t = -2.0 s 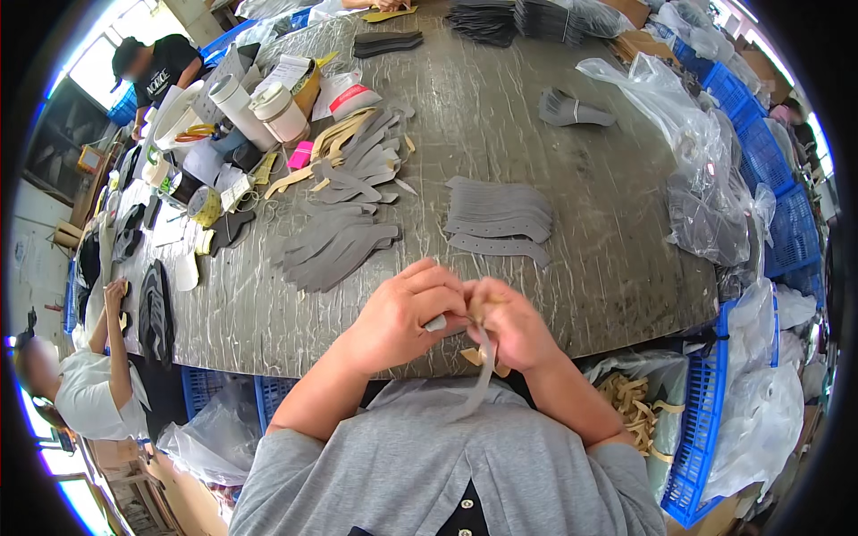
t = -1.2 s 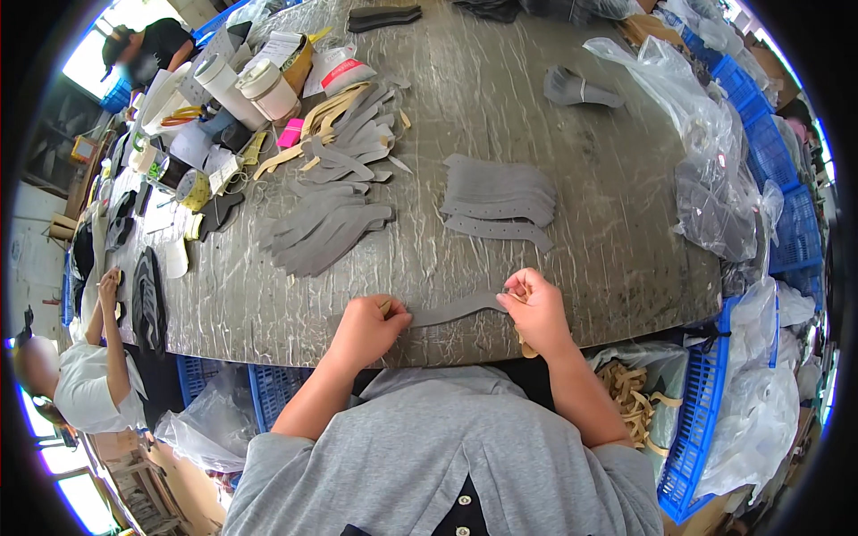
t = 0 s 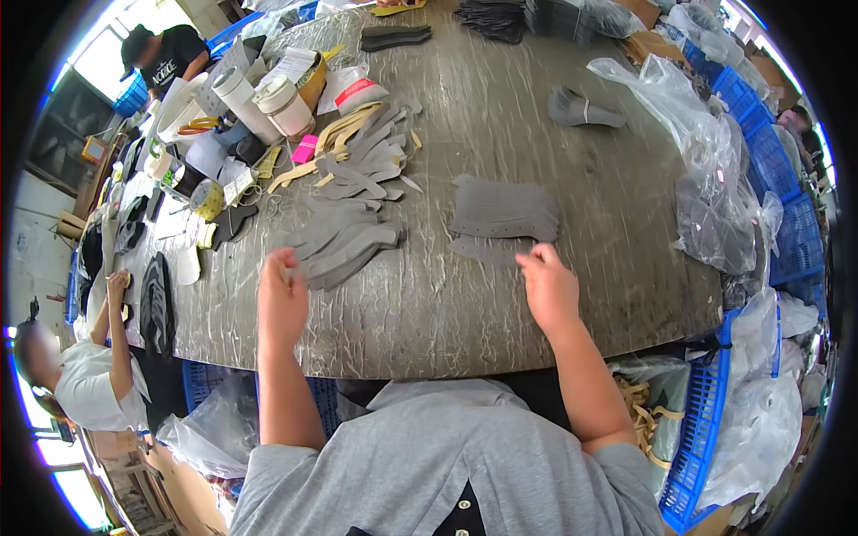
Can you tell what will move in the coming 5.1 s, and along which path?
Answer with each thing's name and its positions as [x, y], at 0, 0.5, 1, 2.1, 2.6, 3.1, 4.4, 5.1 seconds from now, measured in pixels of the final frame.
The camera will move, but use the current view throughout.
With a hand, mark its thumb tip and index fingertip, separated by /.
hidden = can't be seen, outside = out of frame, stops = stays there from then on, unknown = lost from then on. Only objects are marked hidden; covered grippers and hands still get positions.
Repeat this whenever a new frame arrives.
grey curved adhesive strip: [499, 249] [504, 231] [504, 231] [504, 231] [504, 231] [504, 231] hidden hidden
grey curved adhesive strip: hidden [463, 326] [465, 325] [469, 317] [472, 323] [470, 321] [478, 296] hidden
grey perforated shoe piece: [493, 249] [504, 227] [504, 227] [504, 227] [504, 227] [504, 227] hidden hidden
bunch of tan backing paper: [507, 317] [498, 321] [497, 347] [605, 334] [540, 351] [534, 352] [503, 314] [482, 322]
left hand: [301, 272]/[294, 252] [452, 331]/[477, 279] [466, 334]/[485, 278] [412, 306]/[403, 307] [425, 307]/[416, 307] [426, 308]/[418, 307] [328, 283]/[323, 242] [453, 323]/[457, 262]
right hand: [527, 268]/[522, 261] [472, 318]/[473, 311] [474, 322]/[473, 320] [628, 292]/[627, 295] [515, 332]/[524, 325] [515, 330]/[524, 324] [484, 313]/[492, 279] [462, 315]/[466, 312]

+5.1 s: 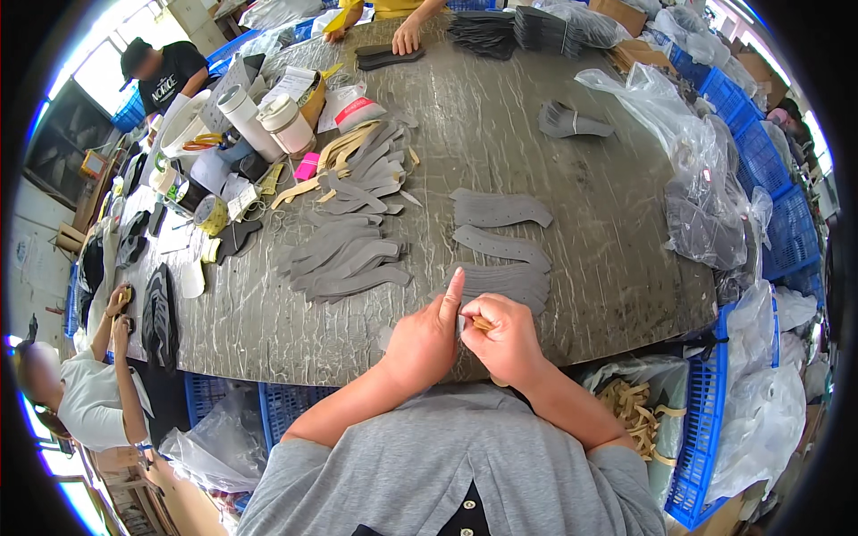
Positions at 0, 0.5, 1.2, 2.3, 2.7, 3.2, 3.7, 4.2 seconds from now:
grey curved adhesive strip: [459, 324] [477, 360] [485, 320] [483, 305] [483, 304] [476, 304] [458, 308] [458, 308]
grey curved adhesive strip: hidden hidden hidden hidden hidden hidden [372, 278] [426, 292]
bunch of tan backing paper: [483, 326] [498, 370] [617, 418] hidden hidden hidden hidden hidden
left hand: [454, 330]/[456, 270] [461, 320]/[476, 307] [433, 315]/[429, 309] [438, 296]/[432, 293] [439, 296]/[433, 293] [442, 295]/[434, 290] [337, 290]/[327, 289] [406, 296]/[411, 254]
right hand: [464, 320]/[467, 317] [480, 319]/[469, 319] [617, 389]/[623, 393] [522, 313]/[531, 314] [520, 314]/[530, 312] [516, 325]/[495, 312] [477, 328]/[481, 280] [458, 324]/[460, 307]

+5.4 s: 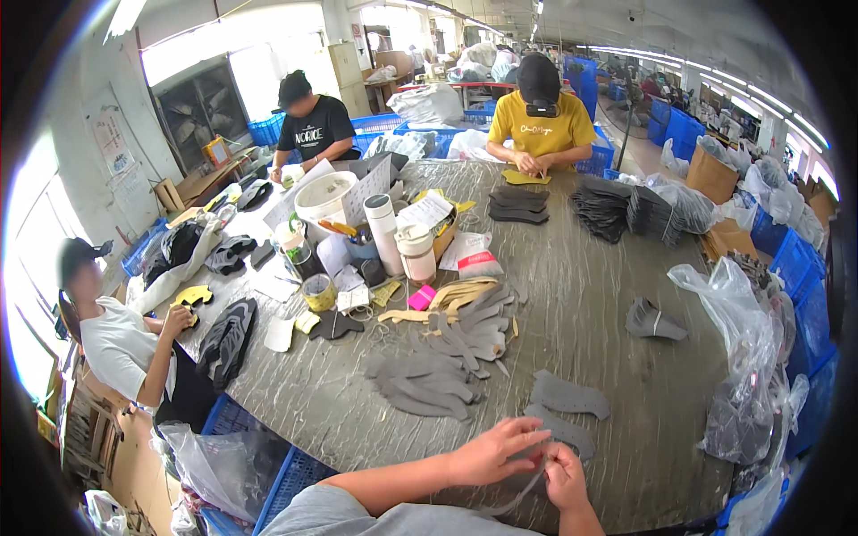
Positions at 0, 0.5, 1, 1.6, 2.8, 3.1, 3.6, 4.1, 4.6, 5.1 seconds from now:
grey curved adhesive strip: [526, 489] [580, 459] [587, 449] [586, 449] [586, 451] [586, 449] [586, 447] [586, 448] [578, 461] [576, 476]
left hand: [526, 460]/[546, 426] [445, 281]/[440, 272] [435, 287]/[429, 281] [437, 285]/[433, 281] [447, 228]/[426, 227] [395, 224]/[386, 217] [406, 209]/[406, 202] [404, 211]/[402, 204] [409, 211]/[404, 204] [560, 447]/[584, 429]
right hand: [548, 463]/[545, 464] [581, 448]/[589, 442] [585, 448]/[593, 441] [584, 448]/[591, 442] [583, 450]/[591, 445] [587, 445]/[594, 445] [587, 441]/[593, 442] [587, 443]/[594, 443] [584, 445]/[591, 444] [573, 442]/[570, 446]

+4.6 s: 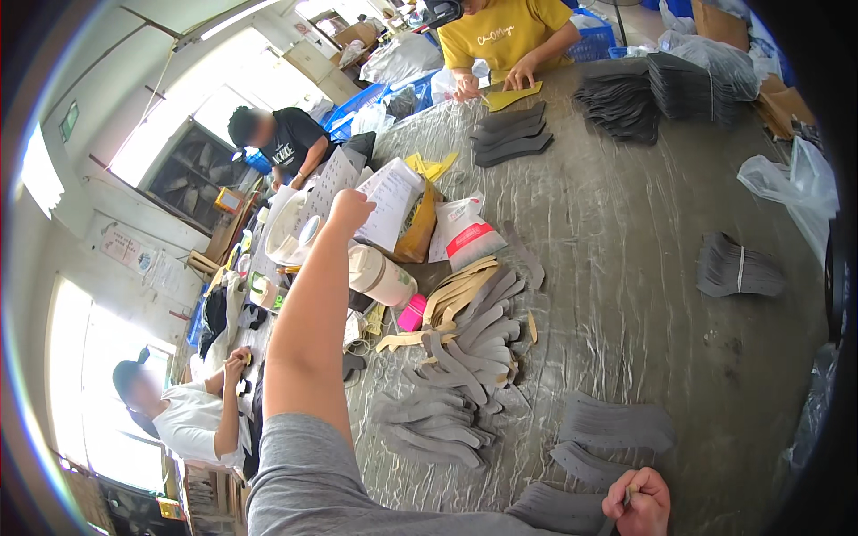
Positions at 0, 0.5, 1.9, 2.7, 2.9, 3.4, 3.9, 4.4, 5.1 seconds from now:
grey curved adhesive strip: [617, 515] outside [531, 534] [542, 526] [541, 525] [530, 526] [530, 535] stops
left hand: [373, 206]/[366, 199] outside/[590, 529] [492, 510]/[490, 507] [507, 500]/[504, 493] [507, 499]/[504, 493] [510, 497]/[505, 491] [412, 442]/[395, 425] [555, 509]/[562, 481] [454, 423]/[430, 383]
right hand: [628, 493]/[635, 497] [598, 512]/[590, 519] [586, 528]/[592, 529] [592, 522]/[601, 521] [593, 521]/[602, 520] [558, 535]/[545, 518] [578, 467]/[607, 432] [577, 484]/[604, 442] outside/[594, 500]

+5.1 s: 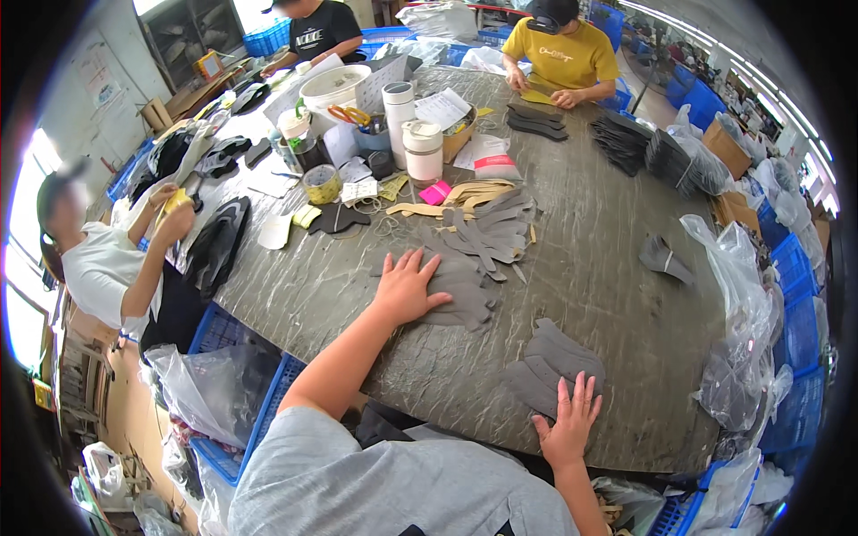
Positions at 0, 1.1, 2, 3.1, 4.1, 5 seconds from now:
bunch of grey tan-backed strips: [491, 230] [499, 225] [558, 285] [579, 410] [587, 417] [588, 427]
left hand: [446, 295]/[433, 255] [470, 251]/[481, 242] [543, 306]/[548, 294] [614, 357]/[611, 354] [616, 382]/[618, 370] [607, 387]/[605, 381]
right hand: [530, 416]/[562, 382] [533, 432]/[555, 410] [563, 331]/[578, 315] [601, 382]/[579, 371] [609, 385]/[602, 385] [601, 393]/[590, 390]

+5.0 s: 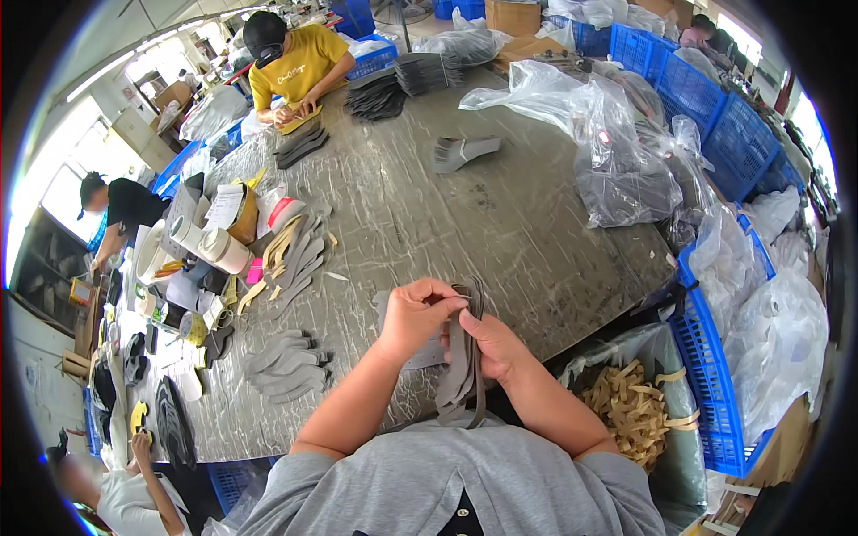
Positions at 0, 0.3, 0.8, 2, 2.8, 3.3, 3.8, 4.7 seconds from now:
bunch of grey tan-backed strips: [461, 351] [463, 350] [451, 354] [445, 362] [445, 372] [420, 366] [391, 356] [454, 360]
left hand: [459, 303]/[454, 300] [459, 300]/[454, 295] [440, 302]/[440, 297] [436, 311]/[429, 305] [452, 338]/[452, 324] [433, 325]/[428, 310] [404, 315]/[401, 297] [462, 320]/[460, 302]
right hand: [454, 314]/[448, 317] [452, 327]/[443, 331] [460, 308]/[434, 322] [459, 316]/[435, 329] [465, 314]/[443, 300] [451, 340]/[435, 322] [470, 319]/[455, 291] [472, 311]/[470, 286]

